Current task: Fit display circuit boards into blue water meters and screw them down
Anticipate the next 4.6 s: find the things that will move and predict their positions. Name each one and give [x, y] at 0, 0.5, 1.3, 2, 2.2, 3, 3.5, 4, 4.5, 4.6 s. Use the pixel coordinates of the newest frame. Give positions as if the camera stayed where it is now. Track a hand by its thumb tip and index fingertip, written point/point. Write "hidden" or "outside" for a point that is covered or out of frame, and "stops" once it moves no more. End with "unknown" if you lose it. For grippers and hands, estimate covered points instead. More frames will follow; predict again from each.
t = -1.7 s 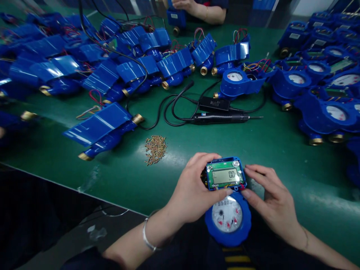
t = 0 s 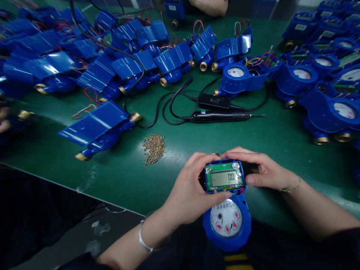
blue water meter with display board: [226, 203] [226, 204] [225, 205] [225, 208] [224, 209] [220, 209] [223, 206] [221, 202] stops
left hand: [230, 194]/[222, 160] [231, 195]/[222, 162] [233, 196]/[222, 163] [233, 200]/[224, 164] [232, 202]/[224, 165] [206, 223]/[206, 162] [217, 192]/[211, 168] [215, 188]/[210, 168] [213, 180]/[209, 166] [214, 178]/[209, 166]
right hand: [245, 185]/[224, 157] [245, 186]/[228, 159] [242, 191]/[230, 155] [237, 197]/[226, 198] [238, 199]/[227, 199] [238, 197]/[228, 201] [242, 203]/[232, 201] [244, 202]/[233, 200] [247, 205]/[229, 187] [259, 195]/[242, 163]

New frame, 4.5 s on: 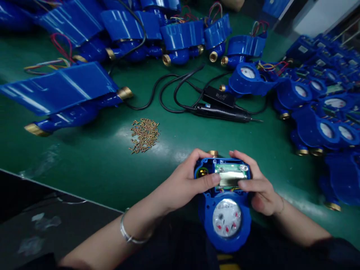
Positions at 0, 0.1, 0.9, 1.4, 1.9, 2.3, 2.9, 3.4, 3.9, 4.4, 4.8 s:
blue water meter with display board: [225, 200] [227, 200] [236, 200] [232, 199] [235, 196] [234, 196] [233, 199] [231, 205] [228, 205] stops
right hand: [255, 207]/[241, 187] [268, 197]/[255, 164] [250, 191]/[251, 169] [253, 199]/[254, 152] [252, 181]/[245, 156] [252, 184]/[245, 158] [250, 185]/[240, 156] [253, 189]/[252, 167] [239, 193]/[235, 189] [252, 189]/[246, 183] [236, 134]/[234, 129]

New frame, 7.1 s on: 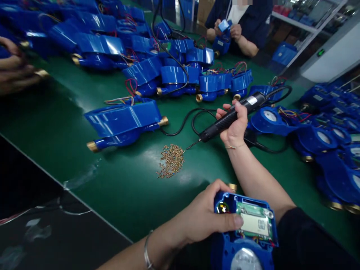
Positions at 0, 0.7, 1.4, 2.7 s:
blue water meter with display board: [246, 238] [250, 245] [250, 246] [247, 235]
black electric screwdriver: [231, 119] [233, 114] [238, 112] [234, 119]
left hand: [243, 225]/[230, 198] [248, 219]/[235, 195] [250, 223]/[235, 196] [250, 239]/[231, 204]
right hand: [236, 100]/[232, 101] [240, 98]/[232, 105] [245, 99]/[239, 100] [237, 109]/[234, 107]

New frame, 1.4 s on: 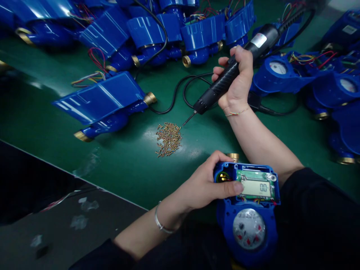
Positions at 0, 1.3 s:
blue water meter with display board: [248, 211] [245, 201]
black electric screwdriver: [233, 71] [228, 81]
left hand: [248, 192]/[233, 167] [247, 206]/[230, 175]
right hand: [240, 48]/[233, 52] [229, 65]/[227, 64]

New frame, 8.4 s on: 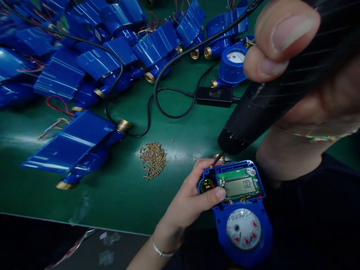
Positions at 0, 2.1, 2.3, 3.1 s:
blue water meter with display board: [238, 211] [234, 220] [235, 216] [238, 217]
left hand: [225, 195]/[221, 165] [228, 202]/[225, 171] [228, 197]/[225, 168] [228, 194]/[222, 165]

